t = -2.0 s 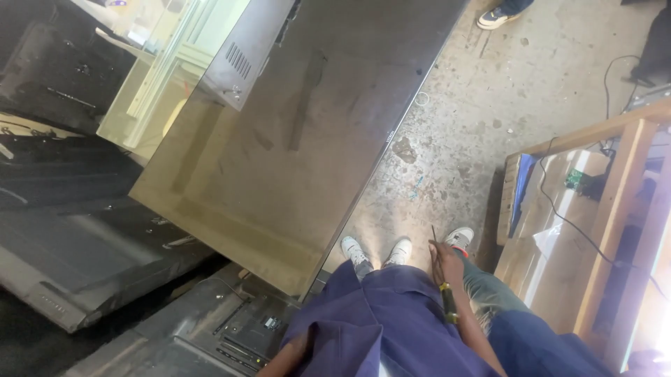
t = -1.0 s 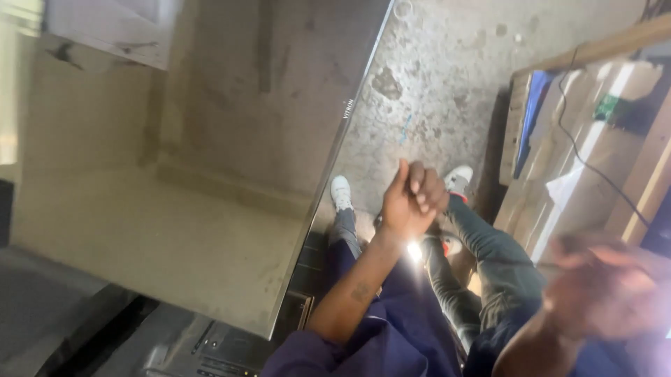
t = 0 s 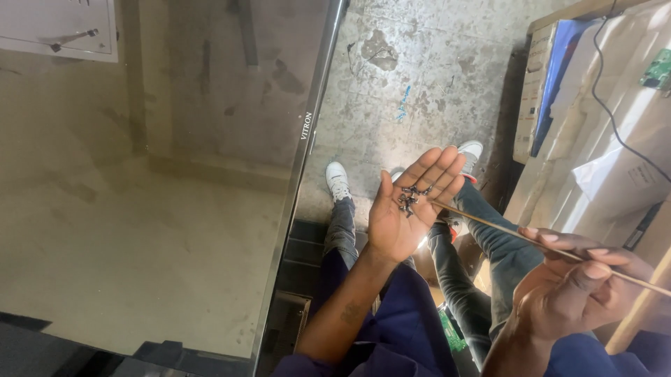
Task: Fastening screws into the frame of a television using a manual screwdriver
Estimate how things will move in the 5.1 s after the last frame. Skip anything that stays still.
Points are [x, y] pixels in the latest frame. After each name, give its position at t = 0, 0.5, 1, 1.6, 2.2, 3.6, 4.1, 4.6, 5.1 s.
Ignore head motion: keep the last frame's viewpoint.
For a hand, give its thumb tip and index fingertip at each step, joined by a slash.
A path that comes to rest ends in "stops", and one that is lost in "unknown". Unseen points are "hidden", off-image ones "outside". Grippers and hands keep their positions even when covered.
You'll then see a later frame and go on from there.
long screwdriver with yellow and black handle: [582, 260] [579, 256] [560, 244] [499, 214] [456, 179] [450, 184] [446, 189] [453, 177] [449, 178]
handful of small black screws: [411, 198] [406, 197] [400, 201] [376, 188] [351, 174] [345, 169] [345, 167] [353, 169] [363, 171]
left hand: [384, 171]/[438, 153] [399, 177]/[436, 163] [426, 196]/[432, 192] [375, 174]/[380, 171] [333, 151]/[340, 137] [330, 147]/[330, 136] [331, 147]/[335, 137] [343, 144]/[346, 145] [359, 144]/[361, 147]
right hand: [597, 265]/[595, 253] [602, 262]/[600, 251] [602, 258]/[596, 242] [507, 222]/[507, 216] [450, 177]/[449, 176] [436, 174]/[435, 172] [433, 170]/[443, 201] [434, 175]/[439, 167] [441, 179]/[432, 171]

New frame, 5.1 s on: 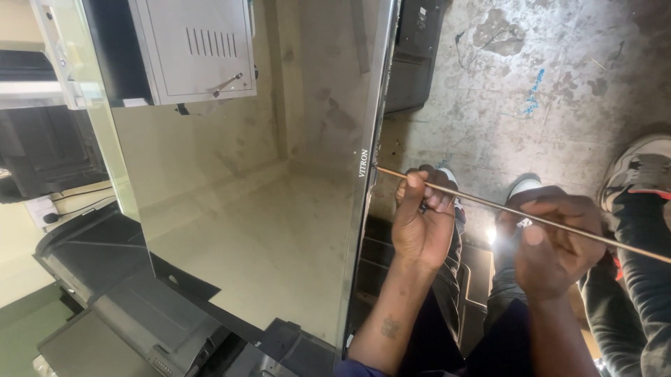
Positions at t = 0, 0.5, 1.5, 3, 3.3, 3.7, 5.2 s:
long screwdriver with yellow and black handle: [545, 221] [553, 226] [667, 269] outside outside outside outside
handful of small black screws: [424, 207] [429, 209] [430, 209] hidden hidden hidden outside
left hand: [418, 177]/[422, 179] [423, 178]/[431, 181] [397, 184]/[439, 154] outside outside outside outside
right hand: [529, 223]/[522, 208] [536, 225]/[529, 212] outside outside outside outside outside

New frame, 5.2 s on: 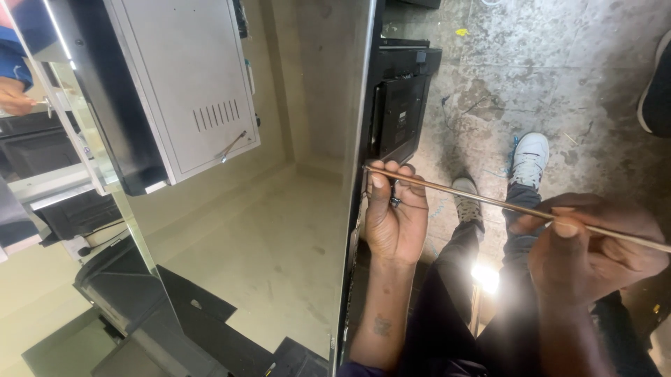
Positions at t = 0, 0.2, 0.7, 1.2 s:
long screwdriver with yellow and black handle: [550, 217] [548, 235] [547, 228] [555, 230]
handful of small black screws: [394, 201] [402, 205] [416, 209] [420, 216]
left hand: [378, 179]/[377, 167] [389, 184]/[394, 169] [405, 188]/[419, 179] [412, 191]/[433, 180]
right hand: [565, 217]/[559, 213] [563, 218]/[553, 253] [566, 222]/[553, 245] [585, 241]/[590, 235]

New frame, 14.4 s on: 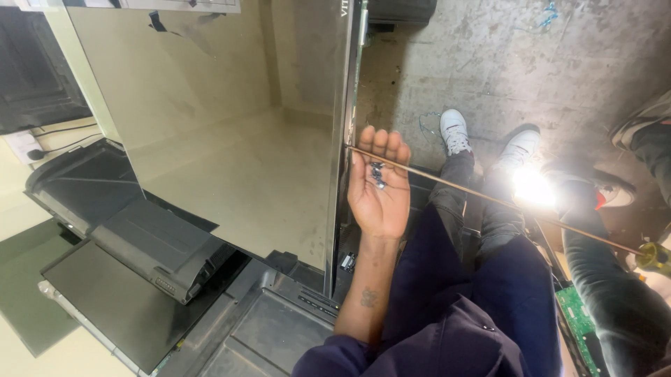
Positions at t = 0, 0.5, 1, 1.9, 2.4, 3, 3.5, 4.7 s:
long screwdriver with yellow and black handle: hidden hidden hidden [504, 184] [494, 200] [483, 193] [482, 191] [476, 196]
left hand: [356, 157]/[367, 130] [382, 168]/[395, 145] [339, 250]/[360, 251] [260, 277]/[282, 265] [259, 277]/[280, 283] [257, 280]/[278, 291] stops

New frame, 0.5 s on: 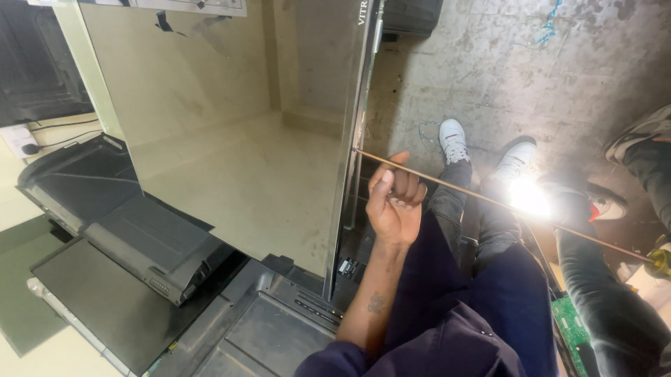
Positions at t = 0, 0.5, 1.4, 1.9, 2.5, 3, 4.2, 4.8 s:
long screwdriver with yellow and black handle: hidden hidden [509, 191] [500, 207] [489, 200] [489, 198] [483, 203] [482, 213]
left hand: [390, 173]/[404, 151] [346, 252]/[366, 254] [261, 278]/[283, 267] [260, 279]/[281, 286] [258, 282]/[279, 293] stops

